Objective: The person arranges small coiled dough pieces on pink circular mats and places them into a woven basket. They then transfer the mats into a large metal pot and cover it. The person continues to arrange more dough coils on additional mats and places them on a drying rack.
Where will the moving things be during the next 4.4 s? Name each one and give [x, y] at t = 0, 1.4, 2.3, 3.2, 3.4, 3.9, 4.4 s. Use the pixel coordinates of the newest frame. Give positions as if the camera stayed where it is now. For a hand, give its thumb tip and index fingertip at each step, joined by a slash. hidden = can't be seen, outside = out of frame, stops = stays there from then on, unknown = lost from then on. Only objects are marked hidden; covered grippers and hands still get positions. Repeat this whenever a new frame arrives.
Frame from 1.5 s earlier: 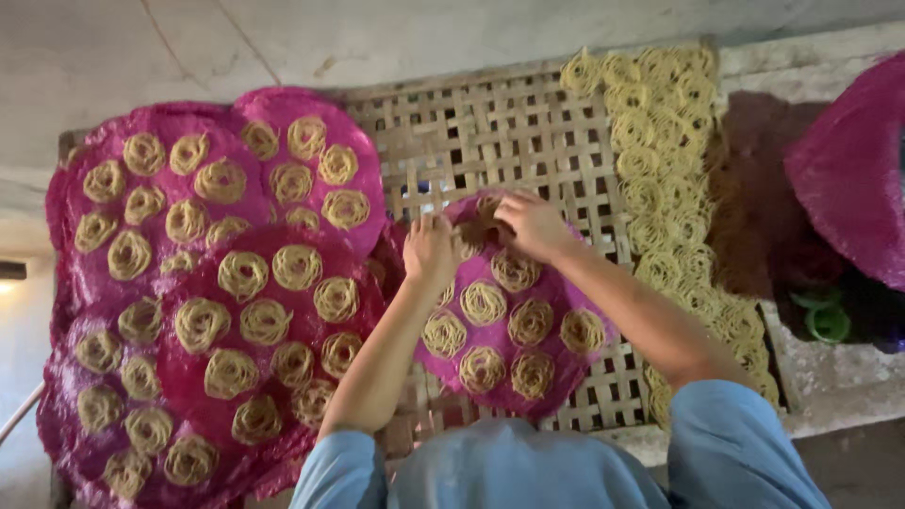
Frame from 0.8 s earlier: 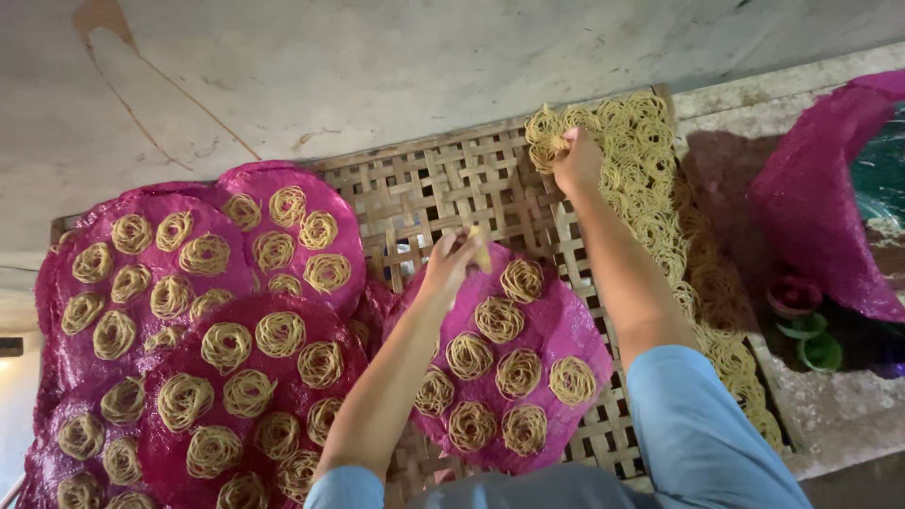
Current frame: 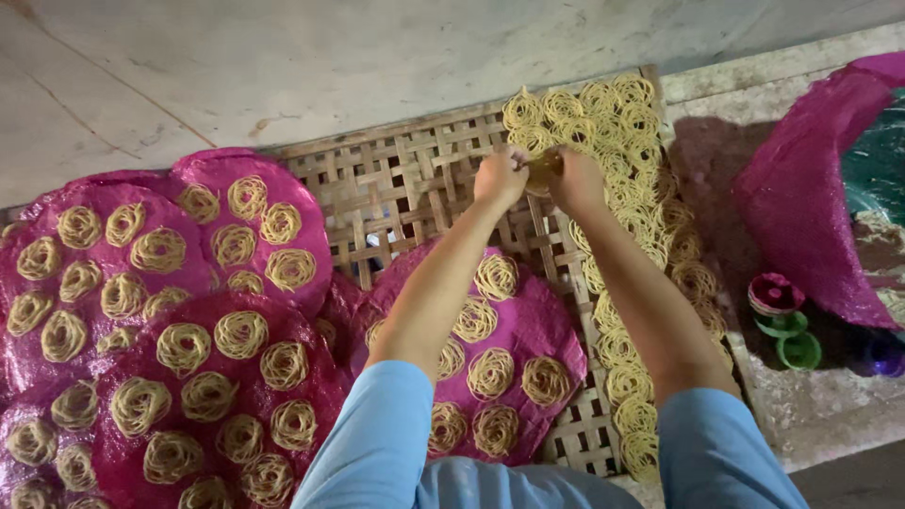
yellow dough coil: [495, 276] [541, 206] [548, 204] [548, 204] [548, 204] [548, 204] hidden
yellow dough coil: [474, 320] [483, 317] [548, 313] [557, 238] [557, 238] [557, 238] hidden
yellow dough coil: [546, 380] [546, 380] [546, 380] [546, 380] [546, 380] [572, 412] [566, 256]
left hand: [533, 162]/[528, 150] [486, 305]/[485, 272] [536, 303]/[534, 284] [536, 338]/[533, 301] [519, 389]/[529, 361] [561, 433]/[557, 408] [387, 352]/[366, 334]
right hand: [540, 168]/[540, 155] [549, 193]/[546, 186] [559, 285]/[536, 296] [583, 262]/[595, 239] [591, 356]/[599, 339] [593, 402]/[584, 391] [564, 251]/[567, 229]

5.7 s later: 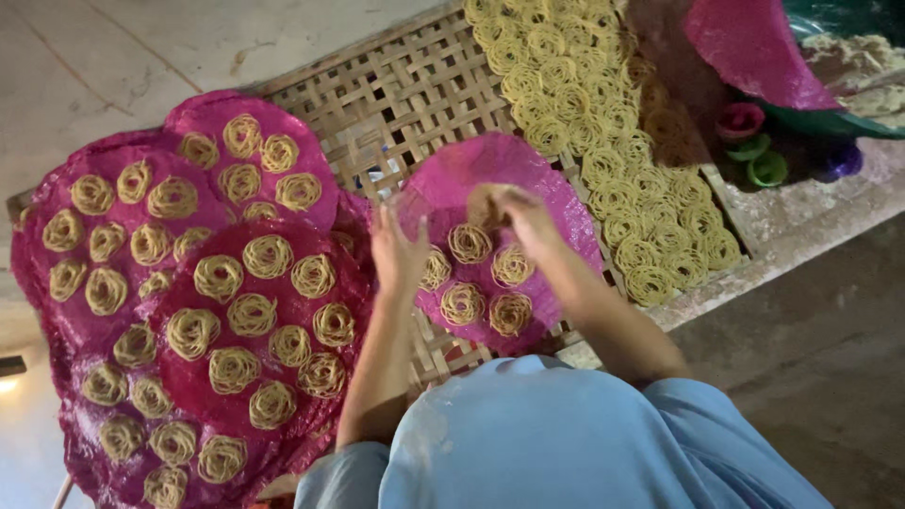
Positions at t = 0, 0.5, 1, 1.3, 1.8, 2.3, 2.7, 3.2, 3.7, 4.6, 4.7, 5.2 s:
round pink mat: [495, 243] [450, 235] stops
yellow dough coil: [488, 206] [557, 174] [556, 166] [558, 166] [558, 166] [558, 166] [558, 166] [558, 166] [558, 166] hidden hidden hidden
yellow dough coil: [513, 266] [513, 266] [467, 246] [488, 262] [566, 197] [572, 194] [572, 194] [572, 194] [572, 194] hidden hidden hidden
yellow dough coil: [470, 243] [470, 243] [470, 243] [470, 243] [470, 243] [420, 240] [452, 251] [583, 225] stops
yellow dough coil: [511, 312] [511, 312] [511, 312] [511, 312] [511, 312] [511, 312] [511, 312] [478, 302] [519, 323] [593, 262] stops
yellow dough coil: [461, 303] [461, 303] [461, 303] [461, 303] [461, 303] [461, 303] [461, 303] [461, 303] [461, 303] [430, 300] [434, 298] [601, 295]
left hand: [429, 216]/[403, 197] [382, 251]/[345, 224] [462, 254]/[453, 226] [486, 260]/[480, 250] [403, 239]/[387, 214] [417, 237]/[402, 222] [456, 244]/[453, 248] [472, 302]/[474, 275] [518, 327]/[508, 302] [427, 295]/[415, 286] [446, 298]/[437, 286] [511, 308]/[499, 276]
right hand: [490, 198]/[486, 208] [558, 167]/[556, 145] [566, 166]/[570, 140] [501, 258]/[491, 256] [574, 208]/[579, 178] [525, 235]/[523, 214] [485, 251]/[472, 254] [581, 231]/[592, 206] [536, 299]/[509, 299] [597, 257]/[610, 227] [570, 273]/[590, 248] [600, 293]/[596, 269]

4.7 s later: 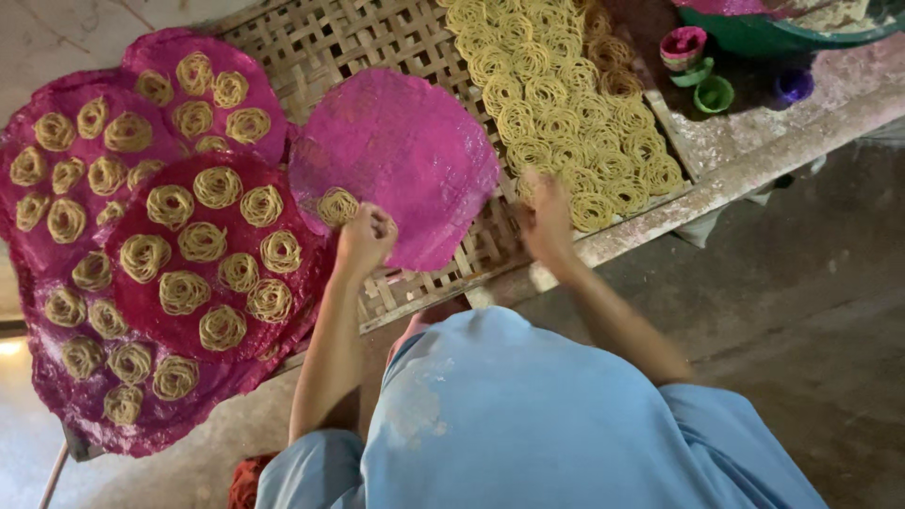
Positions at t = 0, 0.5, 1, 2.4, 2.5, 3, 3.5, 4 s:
round pink mat: [394, 168] [394, 168] [394, 168] [394, 168] [394, 168] [398, 169] [333, 149] [451, 174]
creased magenta mat: [724, 6] [724, 6] [724, 6] [724, 6] [724, 6] outside [460, 170] [426, 207]
yellow dough coil: [378, 225] [546, 225] hidden hidden hidden hidden hidden hidden
yellow dough coil: [337, 206] [337, 206] [346, 213] outside stops
left hand: [393, 229]/[386, 218] [459, 240]/[448, 209] [347, 217]/[324, 199] [347, 188]/[340, 165] [353, 184]/[333, 165] [315, 157]/[306, 152] [310, 159]/[318, 157] [375, 155]/[366, 135]
right hand: [513, 201]/[531, 173] [551, 227]/[549, 205] [489, 225]/[491, 200] outside outside outside [381, 218]/[382, 204] [452, 116]/[418, 101]

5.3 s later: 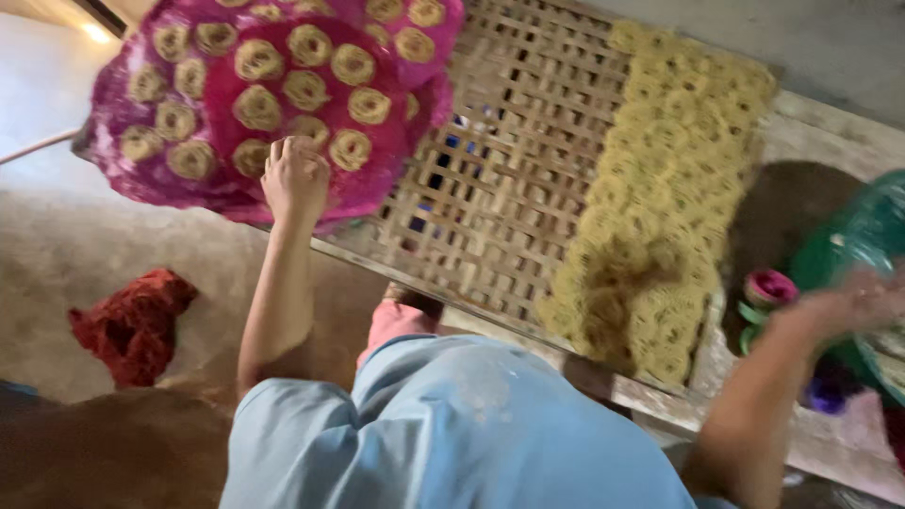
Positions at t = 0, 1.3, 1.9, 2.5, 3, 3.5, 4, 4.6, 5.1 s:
round crimson mat: [304, 102] [405, 110] [449, 128] stops
yellow dough coil: [308, 45] [308, 45] [507, 102] [612, 51] [618, 77] stops
yellow dough coil: [259, 61] [259, 61] [259, 61] [478, 68] [502, 58] [597, 82] [604, 85] [605, 97] [605, 97]
yellow dough coil: [352, 65] [352, 65] [352, 65] [352, 65] [352, 65] [352, 65] [507, 122] [583, 94] [587, 95]
yellow dough coil: [305, 89] [305, 89] [305, 89] [305, 89] [305, 89] [305, 89] [305, 89] [457, 109] [460, 113]
left hand: [322, 158]/[299, 131] [311, 98]/[306, 60] [452, 81]/[456, 67] [489, 70]/[487, 55] [516, 77]/[513, 73] [499, 152]/[512, 134] [509, 157]/[512, 146] [457, 119]/[468, 87] [469, 122]/[461, 124]

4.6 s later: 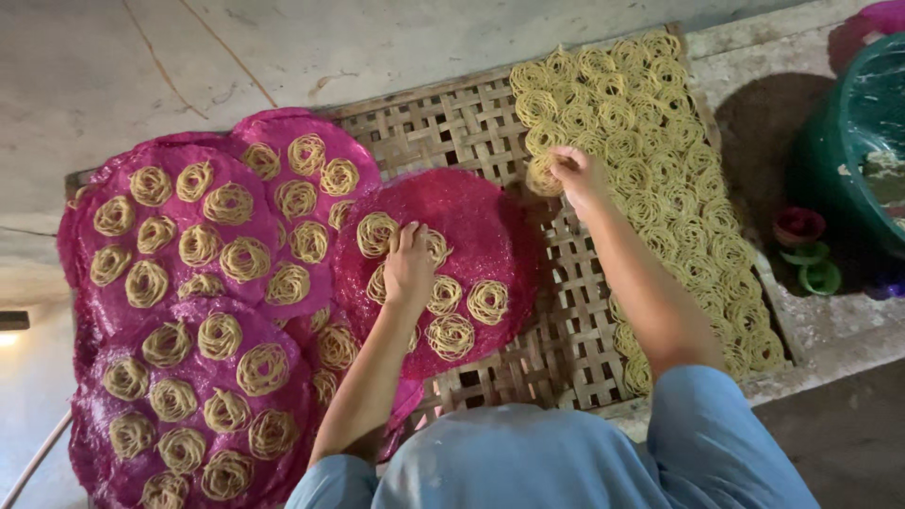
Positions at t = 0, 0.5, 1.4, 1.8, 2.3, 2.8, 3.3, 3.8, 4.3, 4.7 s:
yellow dough coil: [430, 247] [433, 246] [558, 204] [566, 205] [566, 205] [566, 205] hidden hidden hidden hidden
yellow dough coil: [488, 301] [488, 301] [488, 301] [493, 299] [566, 244] [574, 235] stops
yellow dough coil: [443, 294] [443, 294] [443, 294] [443, 294] [444, 294] [446, 291] [491, 332] [487, 325] [540, 299] [582, 272]
left hand: [431, 250]/[422, 215] [444, 245]/[435, 248] [480, 299]/[478, 283] [498, 306]/[490, 284] [448, 292]/[438, 261] [455, 296]/[453, 295] [513, 262]/[522, 244] [464, 331]/[482, 301] [535, 302]/[530, 283] [570, 266]/[568, 253]
right hand: [549, 161]/[548, 146] [539, 182]/[543, 161] [560, 199]/[562, 167] [553, 265]/[549, 262] [573, 237]/[574, 223] [567, 248]/[574, 233] [559, 298]/[553, 291] [498, 343]/[497, 327] [558, 288]/[547, 286] [592, 274]/[597, 253]

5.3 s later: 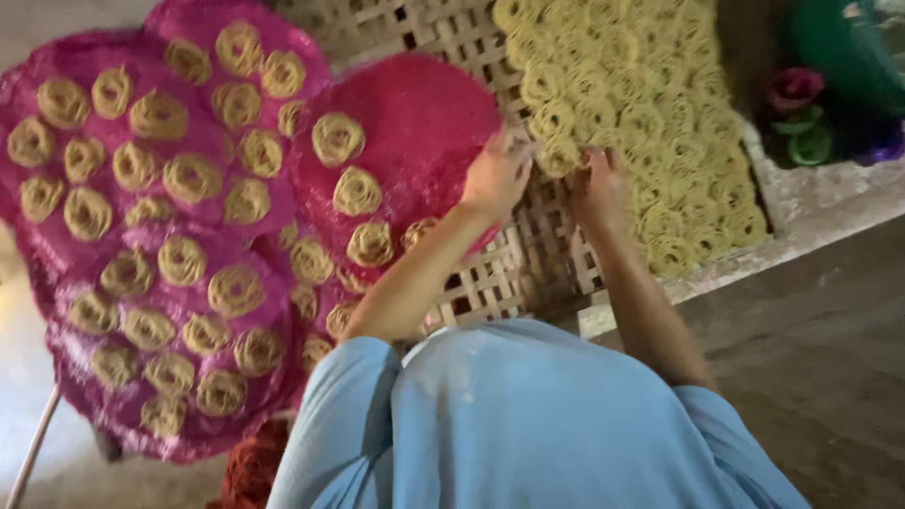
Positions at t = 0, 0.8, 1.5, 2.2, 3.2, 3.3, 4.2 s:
yellow dough coil: [420, 235] [476, 271] [565, 183] [569, 190] [569, 190] [569, 190] hidden
yellow dough coil: [371, 243] [371, 243] [382, 241] [569, 220] [576, 222] [576, 222] hidden
yellow dough coil: [356, 191] [356, 191] [356, 191] [364, 196] [557, 255] [579, 255] [585, 254]
left hand: [523, 163]/[536, 143] [480, 277]/[476, 256] [373, 235]/[365, 229] [372, 204]/[348, 171] [442, 230]/[434, 210] [393, 201]/[381, 181] [327, 169]/[305, 146]
right hand: [570, 167]/[573, 149] [497, 245]/[477, 242] [570, 180]/[585, 154] [567, 217]/[570, 198] [570, 249]/[565, 237] [579, 254]/[583, 235] [583, 175]/[591, 168]

